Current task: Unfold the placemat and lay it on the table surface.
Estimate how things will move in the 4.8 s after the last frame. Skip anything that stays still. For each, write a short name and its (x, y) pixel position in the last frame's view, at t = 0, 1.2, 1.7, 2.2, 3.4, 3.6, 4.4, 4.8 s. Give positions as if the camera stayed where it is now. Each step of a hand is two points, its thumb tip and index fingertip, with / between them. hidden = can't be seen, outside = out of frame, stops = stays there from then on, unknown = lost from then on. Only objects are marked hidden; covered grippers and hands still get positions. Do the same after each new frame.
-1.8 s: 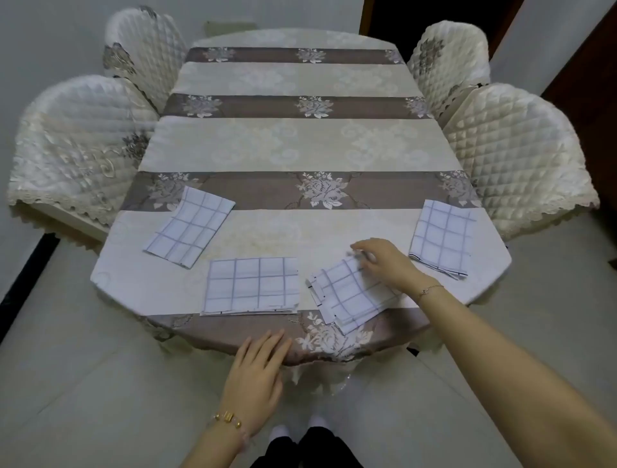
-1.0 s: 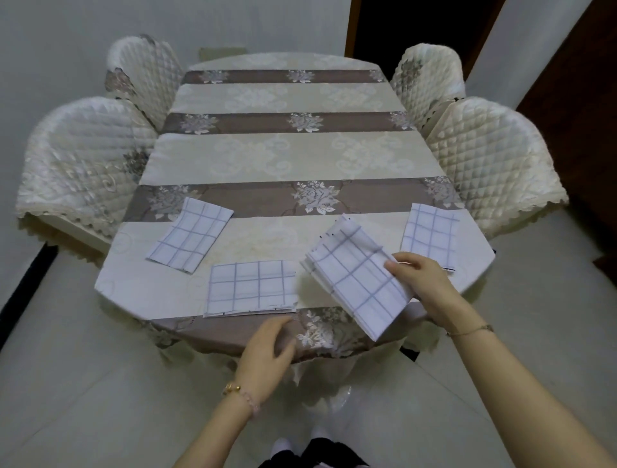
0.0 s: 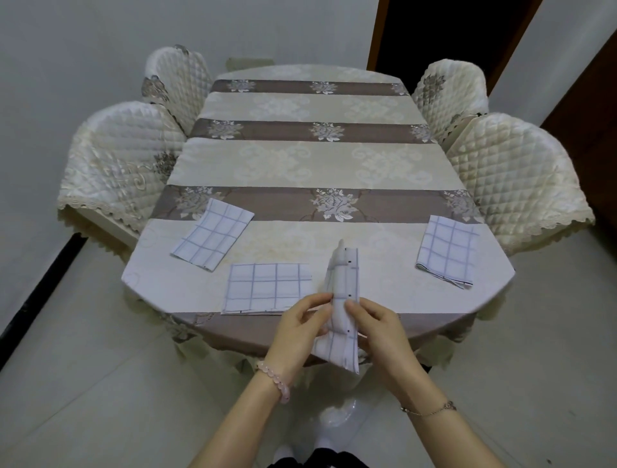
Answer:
white grid-patterned placemat: (339, 307) (323, 311) (296, 306) (315, 274) (292, 339) (281, 340) (320, 285) (326, 286)
left hand: (330, 303)/(337, 292) (291, 276)/(283, 253) (340, 326)/(336, 329) (272, 281)/(275, 280) (240, 336)/(245, 327) (224, 323)/(229, 315) (286, 276)/(272, 252) (344, 319)/(342, 324)
right hand: (348, 299)/(334, 299) (369, 320)/(360, 323) (354, 320)/(335, 329) (379, 295)/(381, 301) (365, 317)/(357, 321) (357, 330)/(348, 328) (366, 315)/(355, 316) (353, 323)/(345, 325)

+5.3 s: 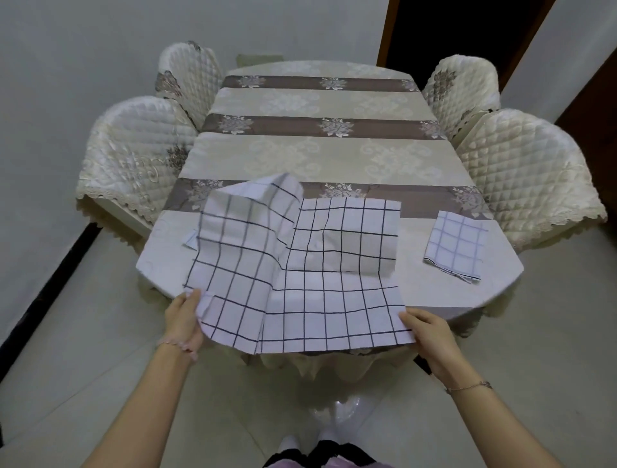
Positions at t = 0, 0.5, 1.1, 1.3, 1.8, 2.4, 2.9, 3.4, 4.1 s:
white grid-patterned placemat: (299, 270) (286, 282) (312, 289) (360, 313) outside outside outside outside (544, 52)
left hand: (199, 291)/(204, 292) (172, 300)/(179, 298) (190, 256)/(192, 273) (241, 243)/(240, 259) (442, 335)/(442, 343) outside outside (598, 142)/(598, 145) (517, 35)/(522, 34)
right hand: (400, 315)/(393, 312) (395, 290)/(393, 291) (443, 280)/(442, 293) (536, 329)/(523, 325) outside outside outside outside (553, 26)/(551, 26)

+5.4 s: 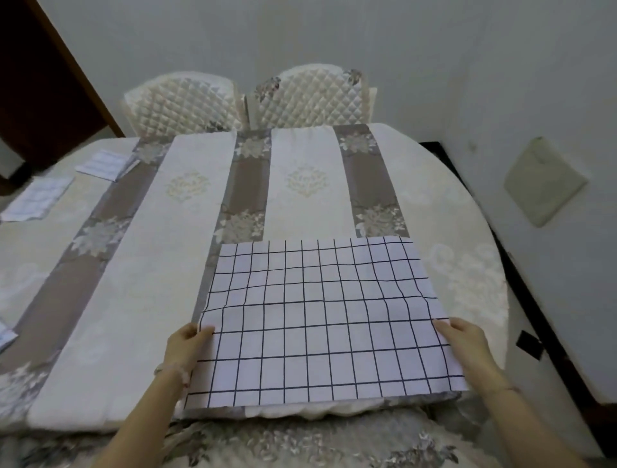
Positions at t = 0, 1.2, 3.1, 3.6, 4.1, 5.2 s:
white grid-patterned placemat: (321, 317) (324, 317) hidden hidden hidden (52, 226)
left hand: (214, 328)/(209, 340) (266, 317)/(257, 283) outside outside outside outside
right hand: (435, 322)/(430, 328) (375, 350)/(372, 320) unknown

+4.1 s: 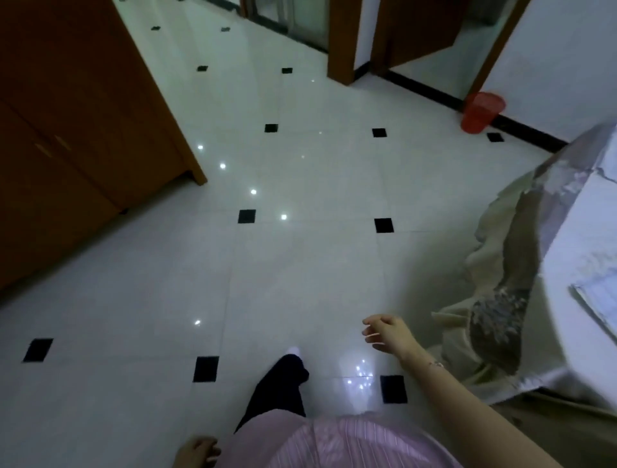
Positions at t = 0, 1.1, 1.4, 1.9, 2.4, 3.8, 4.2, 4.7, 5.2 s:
white grid-patterned placemat: (600, 301) (600, 301) (600, 301) (600, 301) outside outside outside outside outside
left hand: (214, 443)/(217, 451) (388, 174)/(383, 175) (526, 148)/(526, 151) (580, 195)/(571, 212) (574, 202)/(571, 217) outside outside outside outside
right hand: (370, 323)/(364, 325) (506, 181)/(500, 174) (569, 197)/(566, 191) (593, 301)/(598, 325) (603, 305)/(598, 294) outside outside outside outside

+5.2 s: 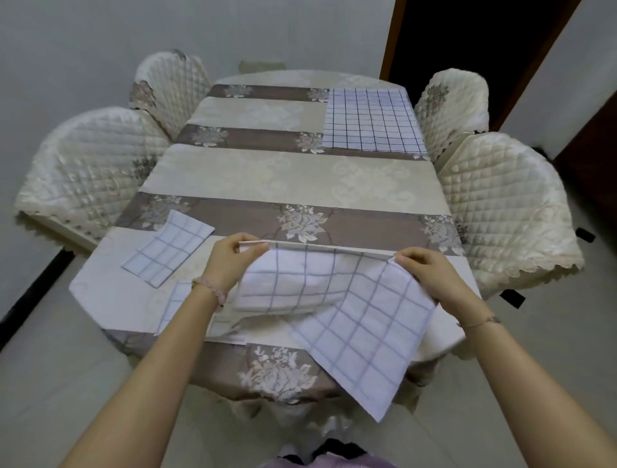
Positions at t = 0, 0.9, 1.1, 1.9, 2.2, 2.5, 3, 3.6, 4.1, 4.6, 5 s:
white grid-patterned placemat: (337, 299) (306, 306) (306, 303) (325, 294) (304, 269) (304, 264) (302, 282) (287, 273) outside outside outside
left hand: (267, 243)/(264, 248) (238, 260)/(224, 250) (324, 299)/(316, 277) (260, 249)/(257, 248) (216, 208)/(210, 211) (208, 215)/(202, 217) (202, 243)/(203, 265) (130, 282)/(138, 287) outside outside outside
right hand: (396, 257)/(391, 261) (392, 323)/(393, 329) (389, 327)/(411, 337) (414, 287)/(408, 289) (408, 248)/(403, 248) (387, 228)/(402, 238) (391, 269)/(384, 277) (370, 222)/(367, 234) (139, 328)/(157, 329) outside outside

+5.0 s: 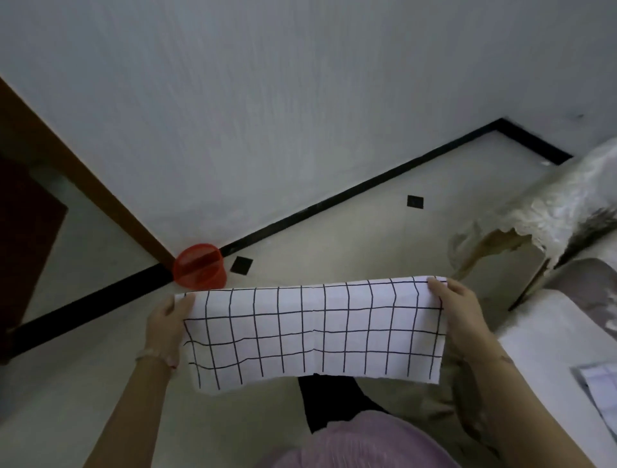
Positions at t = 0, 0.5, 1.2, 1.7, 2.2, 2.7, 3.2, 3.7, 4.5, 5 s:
white grid-patterned placemat: (313, 330) (359, 172) (459, 89) (600, 33) outside outside outside outside outside outside
left hand: (193, 297)/(199, 298) (286, 138)/(287, 145) (427, 51)/(428, 57) outside/(567, 3) outside outside outside outside outside outside
right hand: (428, 280)/(420, 285) (458, 163)/(451, 167) (549, 102)/(539, 107) outside outside outside outside outside outside outside

